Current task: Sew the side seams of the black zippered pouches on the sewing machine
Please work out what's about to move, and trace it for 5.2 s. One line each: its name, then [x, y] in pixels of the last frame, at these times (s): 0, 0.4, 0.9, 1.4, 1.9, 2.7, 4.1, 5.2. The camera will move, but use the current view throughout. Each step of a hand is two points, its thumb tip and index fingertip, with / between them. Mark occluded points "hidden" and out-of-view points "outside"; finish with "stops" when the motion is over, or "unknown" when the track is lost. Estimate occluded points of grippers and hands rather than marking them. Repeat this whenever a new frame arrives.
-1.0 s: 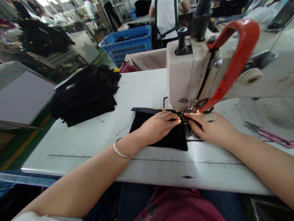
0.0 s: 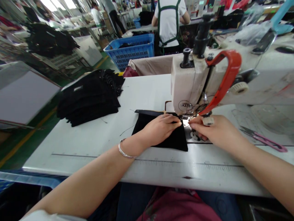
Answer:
black zippered pouch: [160, 132] [159, 132] [154, 130] [159, 130] [158, 130] [158, 130] stops
pink thread snips: [265, 140] [265, 140] [265, 140] [265, 140] [265, 140] [258, 135] hidden [218, 154]
left hand: [175, 128]/[183, 126] [176, 125]/[181, 123] [177, 139]/[189, 137] [189, 140]/[192, 144] [185, 131]/[185, 132] [184, 128]/[184, 129] [188, 132]/[191, 133] [179, 118]/[181, 119]
right hand: [190, 124]/[190, 126] [182, 123]/[189, 121] [181, 147]/[184, 150] [217, 170]/[218, 167] [277, 206]/outside [265, 149]/[257, 141] [196, 135]/[195, 140] [191, 124]/[193, 127]

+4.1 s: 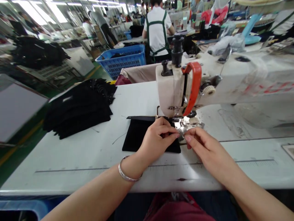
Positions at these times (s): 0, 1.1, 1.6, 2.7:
left hand: [179, 134]/[182, 134] [171, 122]/[172, 122] stops
right hand: [186, 136]/[186, 141] [182, 126]/[185, 129] [182, 125]/[186, 129] [180, 122]/[185, 125]

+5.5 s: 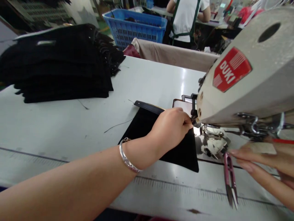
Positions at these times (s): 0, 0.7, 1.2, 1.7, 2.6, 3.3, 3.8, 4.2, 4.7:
black zippered pouch: [161, 136] [161, 136] [161, 136] [160, 136] [159, 135] [158, 133] [158, 133] [168, 137] [160, 135]
left hand: [189, 124]/[191, 128] [191, 125]/[191, 129] [191, 124]/[190, 128] [190, 125]/[190, 128] [189, 128]/[190, 125] [190, 134]/[190, 140] [183, 129]/[191, 135] [192, 157]/[192, 157] [184, 138]/[191, 137]
right hand: [249, 162]/[237, 153] [231, 158]/[219, 150] [229, 155]/[217, 147] [207, 138]/[203, 136] unknown

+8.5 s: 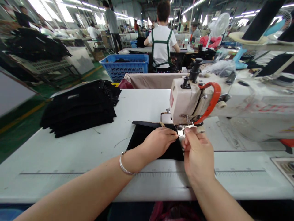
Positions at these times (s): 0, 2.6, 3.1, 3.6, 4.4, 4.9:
pink thread snips: [209, 164] [209, 164] [209, 164] [209, 164] [194, 144] [185, 133]
left hand: [174, 140]/[180, 139] [175, 141]/[181, 138] [174, 140]/[181, 137] [174, 140]/[180, 138] [175, 136]/[178, 137] [181, 142]/[184, 144]

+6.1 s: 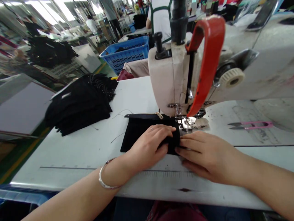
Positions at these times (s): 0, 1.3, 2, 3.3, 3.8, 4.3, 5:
black zippered pouch: [150, 134] [152, 128] [153, 128] [152, 124] [151, 123] [151, 124] [148, 113]
left hand: [167, 141]/[177, 134] [174, 147]/[180, 144] [172, 138]/[177, 137] [176, 139]/[181, 140] [176, 137]/[180, 138] [176, 144]/[181, 142] [173, 125]/[176, 126]
right hand: [186, 160]/[178, 153] [189, 153]/[182, 148] [188, 154]/[180, 149] [192, 150]/[186, 148] [191, 148]/[183, 143] [192, 150]/[180, 141] [187, 139]/[180, 128]

